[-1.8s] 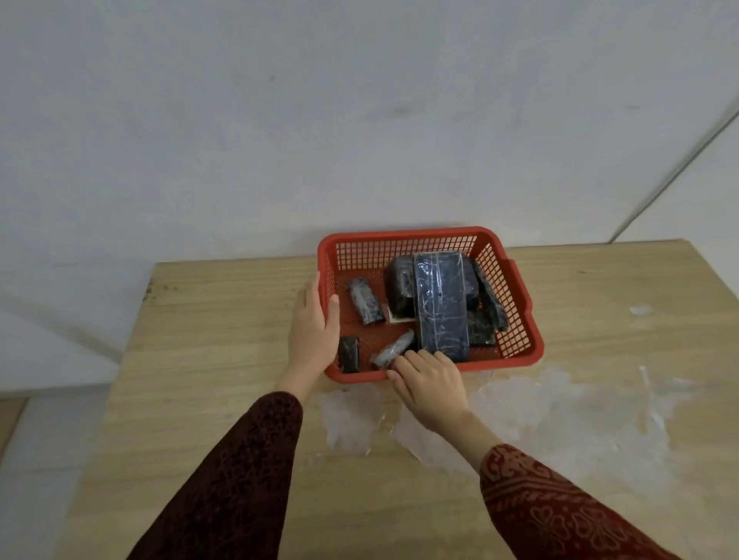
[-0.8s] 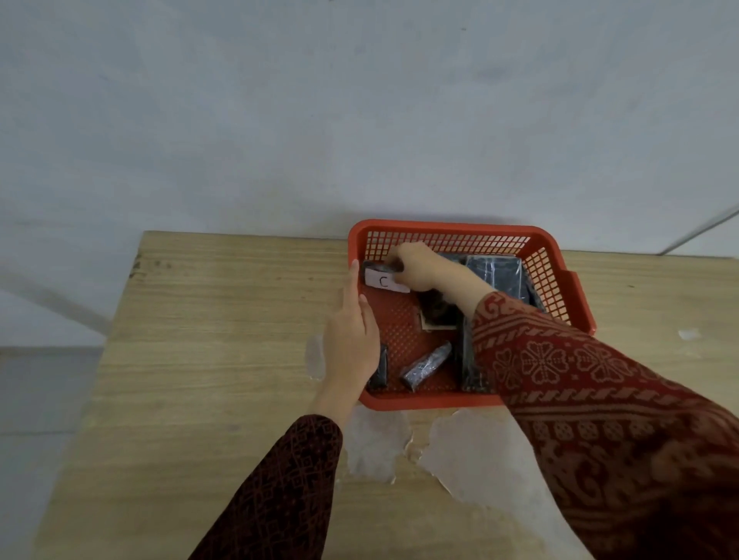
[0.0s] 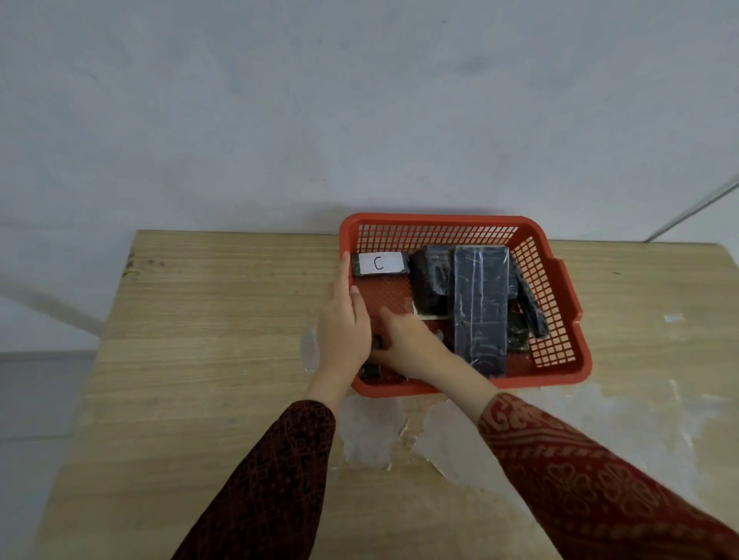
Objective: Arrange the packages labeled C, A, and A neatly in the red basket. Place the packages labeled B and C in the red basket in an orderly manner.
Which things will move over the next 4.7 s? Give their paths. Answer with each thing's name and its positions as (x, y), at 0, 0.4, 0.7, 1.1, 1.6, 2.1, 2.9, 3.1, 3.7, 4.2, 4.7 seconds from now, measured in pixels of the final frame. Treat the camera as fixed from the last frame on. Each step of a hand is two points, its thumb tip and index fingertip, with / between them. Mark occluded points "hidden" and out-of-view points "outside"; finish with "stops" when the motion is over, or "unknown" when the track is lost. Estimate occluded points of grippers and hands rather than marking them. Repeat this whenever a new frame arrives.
small short black package labeled A: (373, 358) (376, 342) (386, 286) (376, 289) stops
small slim black package labeled A: (417, 359) (417, 359) (417, 359) (417, 359) (417, 359) (393, 319) (384, 309) stops
long flat black package labeled A: (480, 309) (480, 309) (480, 309) (480, 309) (480, 309) (480, 309) (480, 309) (484, 303) (632, 323) (661, 450) (687, 457)
thin black package labeled B: (530, 305) (530, 305) (530, 305) (530, 305) (530, 305) (530, 305) (530, 305) (530, 305) (530, 305) (530, 305) (531, 287)
left hand: (354, 287)/(345, 251) (354, 287)/(345, 252) (354, 287)/(345, 252) (354, 288)/(346, 253) (354, 287)/(345, 253) (354, 287)/(346, 251) (355, 288)/(347, 254) (357, 292)/(352, 262) (478, 388)/(469, 378) (476, 389)/(460, 377) (471, 386)/(457, 374)
right hand: (363, 354)/(376, 331) (372, 353)/(383, 335) (377, 310)/(393, 291) (389, 295)/(384, 290) (429, 353)/(405, 331) (398, 316)/(404, 313) (416, 326)/(420, 300) (440, 340)/(482, 289) (575, 354)/(636, 317) (591, 445)/(636, 423) (542, 338)/(529, 306)

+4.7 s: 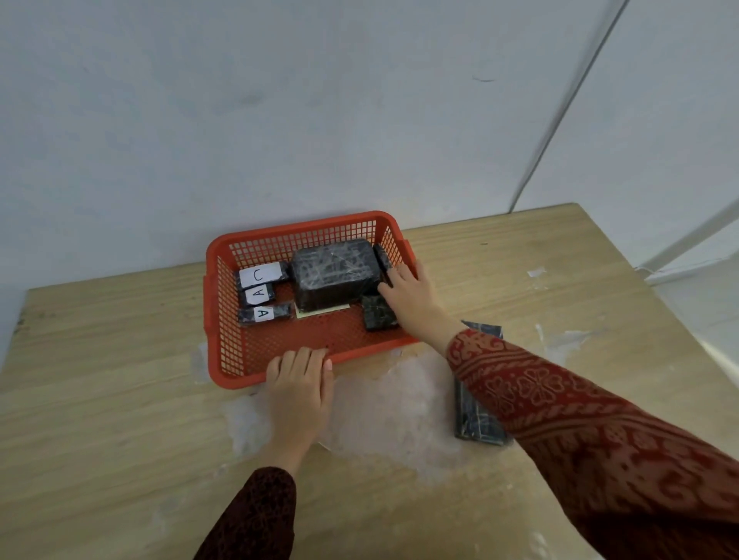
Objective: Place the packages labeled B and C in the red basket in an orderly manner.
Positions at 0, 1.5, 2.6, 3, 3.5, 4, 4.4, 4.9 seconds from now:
thin black package labeled B: (388, 268) (328, 336) (311, 361) (311, 361) (311, 361) (311, 361) (304, 365) (299, 357)
small square dark package labeled C: (379, 313) hidden (370, 313) (370, 324) (274, 329) (261, 333) (253, 335) (253, 335)
left hand: (322, 360)/(319, 354) (263, 377)/(269, 366) (260, 388)/(265, 371) (259, 388)/(266, 371) (214, 344)/(211, 323) (217, 333)/(207, 304) stops
right hand: (400, 309)/(386, 284) (343, 319)/(349, 325) (371, 326)/(380, 286) (372, 336)/(373, 302) (288, 345)/(283, 327) (276, 351)/(270, 334) (330, 359)/(325, 347) (311, 342)/(313, 332)

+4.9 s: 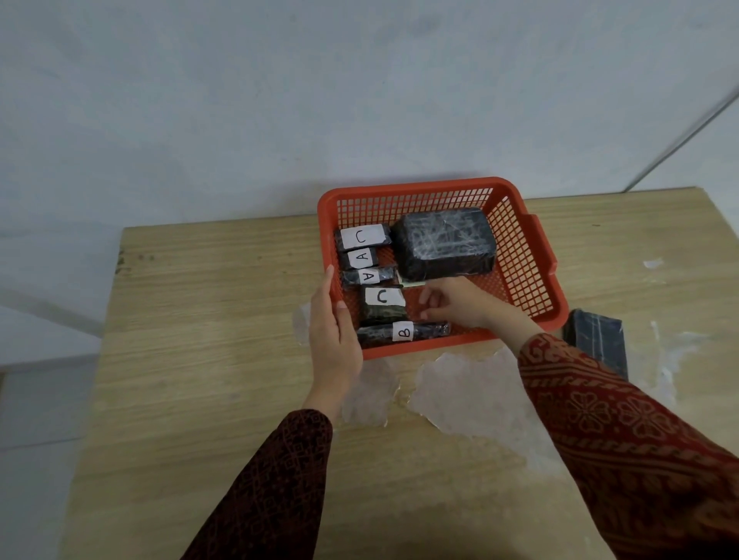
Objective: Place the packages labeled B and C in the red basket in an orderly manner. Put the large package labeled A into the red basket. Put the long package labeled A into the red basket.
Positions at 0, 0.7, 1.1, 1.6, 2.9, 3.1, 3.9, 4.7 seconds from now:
long flat black package labeled A: (597, 349) (597, 349) (597, 349) (597, 349) (597, 349) (597, 349) (597, 349) (622, 379)
large thick black package labeled A: (443, 244) (441, 243) (447, 239) (469, 240) (458, 279) (462, 255) (455, 232) (461, 229)
left hand: (340, 301)/(331, 268) (402, 274)/(397, 247) (436, 255)/(422, 229) (392, 256)/(400, 222) (407, 322)/(394, 301) (415, 281)/(406, 267) (433, 257)/(414, 233) (600, 370)/(638, 354)
right hand: (421, 316)/(420, 305) (467, 257)/(474, 232) (474, 266)/(496, 226) (515, 299)/(516, 238) (516, 275)/(510, 274) (512, 262)/(515, 256) (485, 263)/(496, 236) (611, 417)/(637, 392)

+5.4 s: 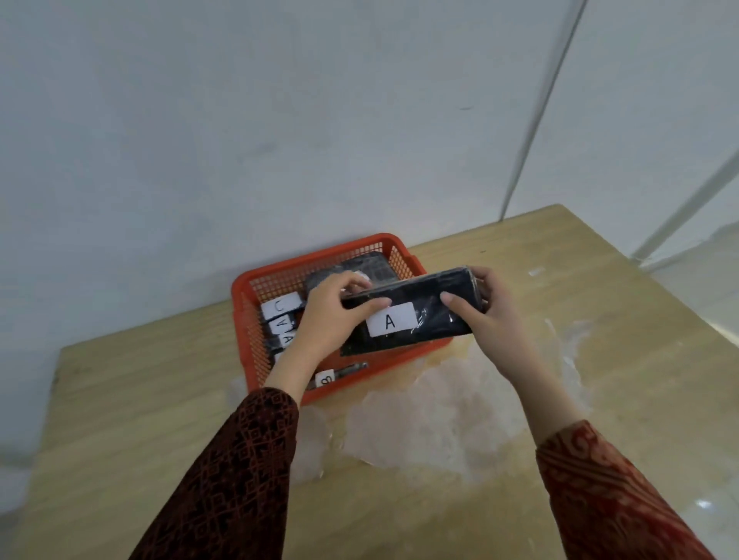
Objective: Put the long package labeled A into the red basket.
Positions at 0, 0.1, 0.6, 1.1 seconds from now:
long flat black package labeled A: (409, 312) (393, 308) (368, 323) (365, 329)
left hand: (389, 300)/(374, 291) (353, 299)/(340, 290) (325, 326)/(319, 328) (334, 341)/(313, 326)
right hand: (443, 296)/(453, 274) (429, 290)/(436, 273) (401, 324)/(411, 302) (395, 328)/(404, 310)

